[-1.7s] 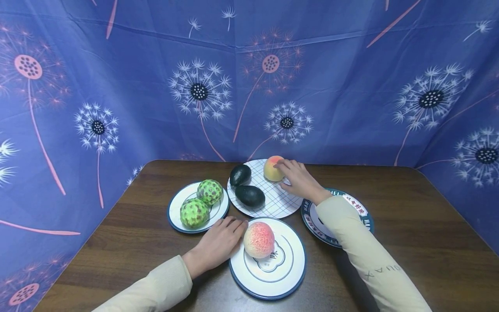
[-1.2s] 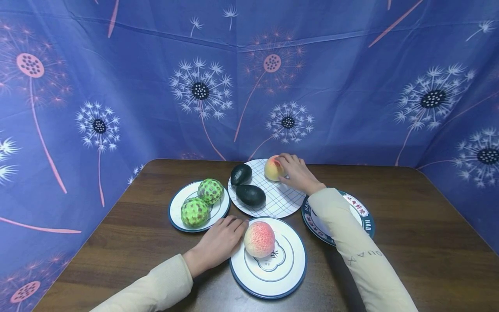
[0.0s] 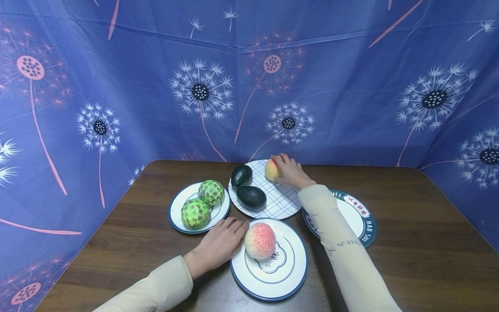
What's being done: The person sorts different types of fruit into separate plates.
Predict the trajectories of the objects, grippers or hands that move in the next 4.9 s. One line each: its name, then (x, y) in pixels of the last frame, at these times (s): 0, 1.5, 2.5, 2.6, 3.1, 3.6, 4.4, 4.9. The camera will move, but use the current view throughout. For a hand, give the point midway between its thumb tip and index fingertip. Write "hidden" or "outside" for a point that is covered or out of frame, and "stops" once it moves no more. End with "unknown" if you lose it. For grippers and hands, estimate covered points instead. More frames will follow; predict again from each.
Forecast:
yellow peach with a red blush: (275, 170) (276, 171) (277, 176) (278, 179) (280, 193) (284, 205) (288, 223) (292, 235)
right hand: (278, 168) (278, 171) (281, 177) (281, 181) (282, 196) (286, 210) (290, 231) (293, 241)

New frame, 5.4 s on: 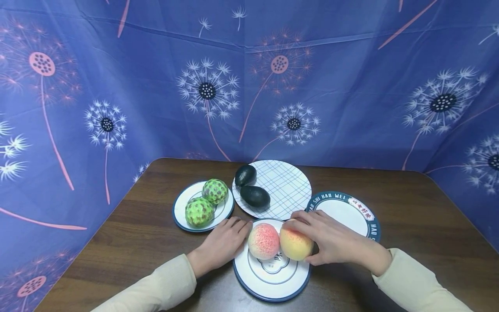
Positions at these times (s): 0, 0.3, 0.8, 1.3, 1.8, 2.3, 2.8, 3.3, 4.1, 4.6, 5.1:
yellow peach with a red blush: (297, 242) (296, 245) (293, 248) (292, 248) (290, 248) stops
left hand: (254, 234) (255, 235) (255, 235) (254, 235) (255, 234) (254, 234) (254, 232) (251, 221) (259, 200) (263, 197) (265, 199)
right hand: (298, 248) (297, 250) (296, 253) (295, 252) (293, 252) (293, 252) (297, 251) (315, 237) (352, 218) (366, 215) (373, 217)

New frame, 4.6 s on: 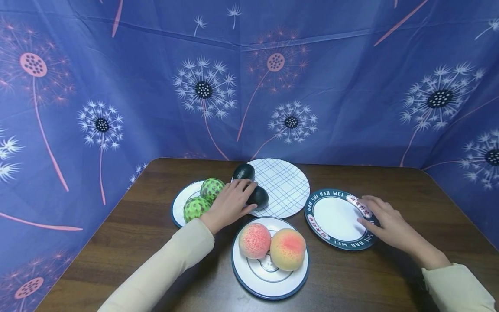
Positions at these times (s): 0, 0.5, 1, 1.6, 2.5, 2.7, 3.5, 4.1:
dark green avocado: (254, 196) (254, 196) (254, 196) (255, 196) (263, 192) (268, 190) (295, 189) (315, 189)
left hand: (261, 195) (264, 197) (264, 198) (264, 198) (273, 194) (278, 192) (303, 192) (323, 191)

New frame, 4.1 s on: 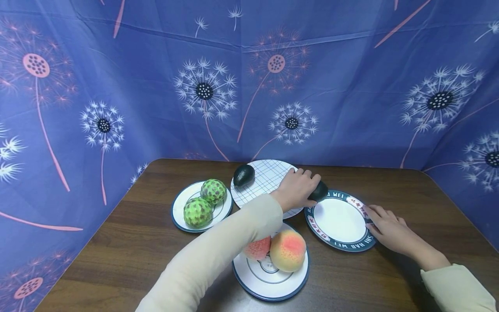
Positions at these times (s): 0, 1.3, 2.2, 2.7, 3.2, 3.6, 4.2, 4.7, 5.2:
dark green avocado: (315, 190) (330, 201) stops
left hand: (324, 193) (340, 205) (339, 205) (337, 201) (338, 202) (335, 204) (325, 202) (303, 186) (277, 177)

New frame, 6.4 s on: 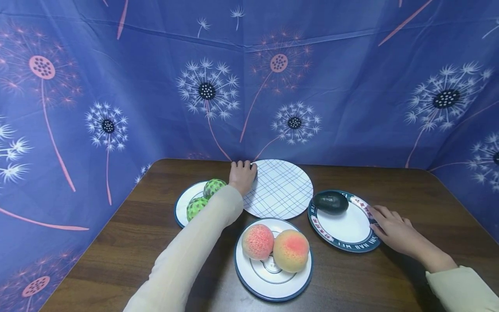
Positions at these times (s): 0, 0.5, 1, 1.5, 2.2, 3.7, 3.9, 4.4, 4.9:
dark green avocado: (246, 174) (247, 174) (247, 174) (252, 172) (271, 173) (330, 183) (336, 189) (348, 205) (350, 219)
left hand: (257, 172) (255, 172) (255, 172) (260, 172) (280, 176) (340, 190) (347, 194) (359, 210) (365, 224)

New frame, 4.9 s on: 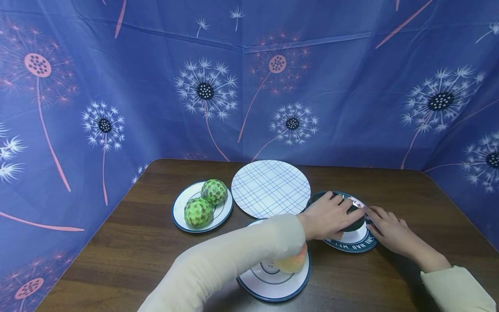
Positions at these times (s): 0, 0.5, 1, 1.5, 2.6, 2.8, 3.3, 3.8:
dark green avocado: (348, 219) (341, 224) (338, 225) stops
left hand: (362, 224) (355, 233) (351, 235) (351, 234) (354, 232) (352, 225) (331, 203) unknown

